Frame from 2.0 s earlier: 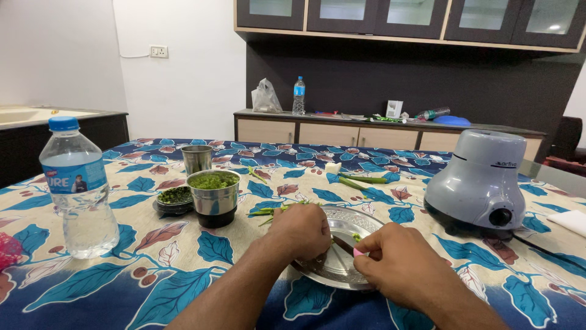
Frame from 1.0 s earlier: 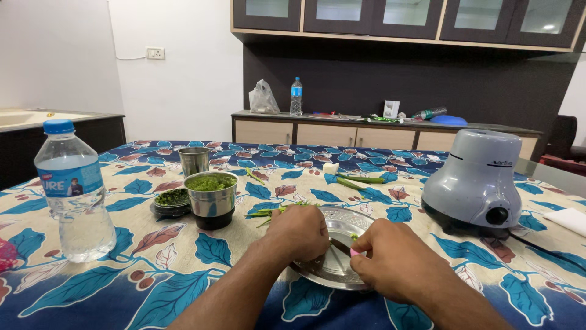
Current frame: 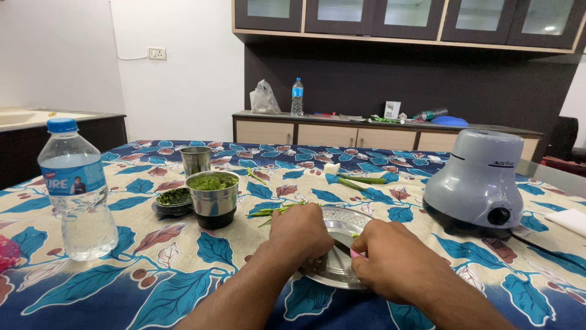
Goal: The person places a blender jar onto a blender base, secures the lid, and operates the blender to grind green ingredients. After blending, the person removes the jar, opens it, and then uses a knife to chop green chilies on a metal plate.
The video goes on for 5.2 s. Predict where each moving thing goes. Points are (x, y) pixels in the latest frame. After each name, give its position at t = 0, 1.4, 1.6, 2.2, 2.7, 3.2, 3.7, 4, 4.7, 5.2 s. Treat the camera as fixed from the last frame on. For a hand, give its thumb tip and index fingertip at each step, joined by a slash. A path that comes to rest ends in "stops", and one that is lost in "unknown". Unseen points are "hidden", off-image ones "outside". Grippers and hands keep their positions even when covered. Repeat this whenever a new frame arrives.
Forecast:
pink-handled knife: (349, 250) (359, 248) (369, 247) (358, 247) (349, 247) (346, 249) (363, 254) (375, 248) (360, 248) (348, 248)
right hand: (359, 264)/(359, 268) (369, 258)/(366, 249) (376, 258)/(377, 251) (361, 255)/(366, 250) (353, 257)/(358, 247) (356, 261)/(354, 265) (368, 264)/(372, 259) (379, 259)/(383, 256) (365, 258)/(370, 250) (350, 257)/(355, 251)

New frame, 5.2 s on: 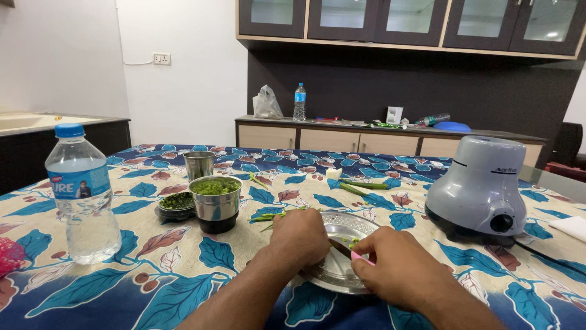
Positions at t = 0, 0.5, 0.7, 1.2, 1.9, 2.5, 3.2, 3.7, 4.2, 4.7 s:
pink-handled knife: (350, 253) (345, 253) (347, 254) (348, 256) (382, 254) (375, 232) (364, 247) (363, 257) (369, 257) (354, 254)
right hand: (352, 262)/(357, 256) (351, 263)/(351, 264) (357, 265)/(355, 265) (355, 264)/(362, 269) (384, 262)/(384, 257) (375, 242)/(380, 241) (366, 258)/(373, 250) (368, 267)/(375, 260) (373, 267)/(378, 257) (357, 262)/(364, 255)

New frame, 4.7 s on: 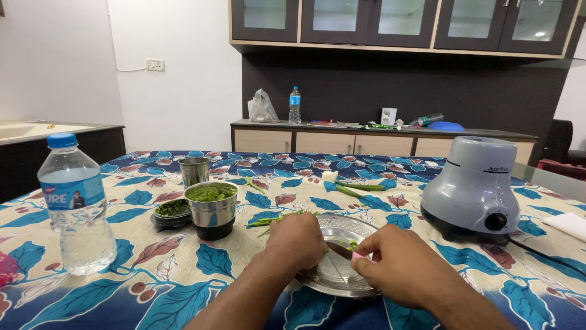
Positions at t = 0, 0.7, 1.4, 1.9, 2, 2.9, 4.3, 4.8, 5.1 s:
pink-handled knife: (351, 255) (345, 256) (356, 260) (373, 252) (369, 252) (348, 255) (382, 249) (379, 235) (371, 227)
left hand: (317, 241)/(312, 240) (312, 246)/(312, 242) (316, 241)/(315, 242) (318, 231)/(319, 232) (313, 236)/(315, 236) (317, 243)/(313, 232) (345, 253)/(343, 248) (279, 210)/(272, 209) (275, 221)/(270, 220)
right hand: (354, 263)/(360, 256) (350, 267)/(355, 261) (364, 270)/(364, 263) (377, 262)/(382, 254) (374, 262)/(379, 256) (356, 267)/(356, 265) (385, 258)/(390, 255) (378, 245)/(386, 238) (367, 234)/(373, 234)

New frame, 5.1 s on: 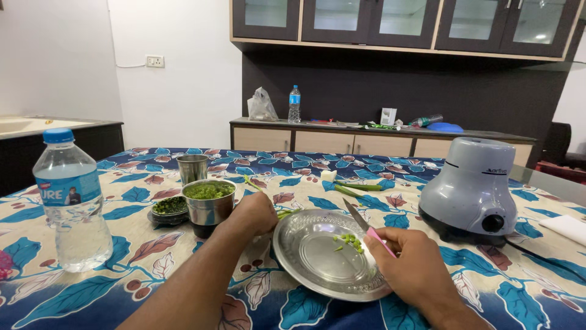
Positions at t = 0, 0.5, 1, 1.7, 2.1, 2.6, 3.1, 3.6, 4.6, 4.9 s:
pink-handled knife: (369, 230) (373, 223) (378, 246) (378, 244) (375, 246) (371, 251) (361, 256) (356, 257) (375, 255) (382, 248)
green chili: hidden (291, 190) (313, 224) (323, 244) (330, 242) (334, 246) (334, 244) (334, 244) (328, 244) (328, 250)
left hand: (273, 223)/(269, 222) (286, 196)/(280, 195) (305, 225)/(301, 226) (312, 245)/(314, 239) (316, 241)/(319, 238) (319, 242)/(319, 245) (322, 247)/(322, 247) (322, 244)/(322, 247) (320, 245)/(322, 244) (318, 249)/(315, 246)
right hand: (365, 237)/(371, 237) (369, 229)/(375, 232) (379, 250)/(379, 247) (379, 247)/(389, 250) (373, 251)/(384, 257) (372, 255)/(380, 258) (362, 260)/(368, 259) (359, 264)/(367, 273) (374, 258)/(383, 264) (385, 252)/(391, 259)

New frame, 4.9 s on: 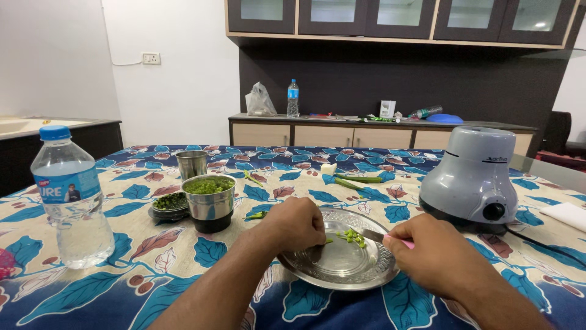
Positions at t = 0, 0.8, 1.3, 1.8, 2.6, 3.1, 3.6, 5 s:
pink-handled knife: (383, 238) (353, 245) (350, 247) (351, 250) (371, 245) (366, 245) (355, 245) (370, 252)
right hand: (385, 242)/(392, 249) (357, 249)/(361, 251) (355, 257)/(358, 260) (356, 260)/(362, 261) (372, 249)/(380, 254) (366, 249)/(375, 250) (359, 251)/(364, 252) (372, 256)/(385, 271)

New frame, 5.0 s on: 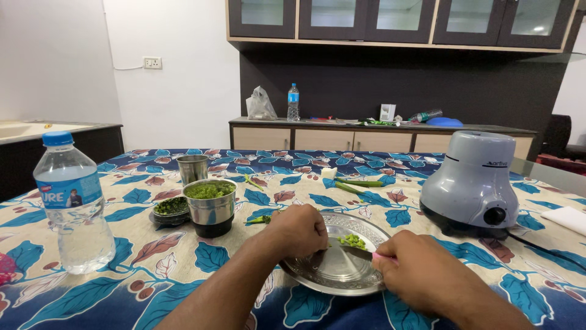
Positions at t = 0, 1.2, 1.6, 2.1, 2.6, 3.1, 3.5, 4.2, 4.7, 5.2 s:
pink-handled knife: (371, 256) (365, 248) (360, 249) (358, 251) (355, 253) (353, 254) (356, 258) (387, 244) (355, 251) (350, 251)
right hand: (372, 260)/(386, 275) (367, 253)/(374, 256) (360, 254)/(368, 258) (358, 256)/(369, 270) (358, 259)/(366, 268) (358, 262)/(365, 269) (361, 263)/(371, 277) (391, 250)/(397, 257) (358, 257)/(365, 264) (354, 257)/(363, 264)

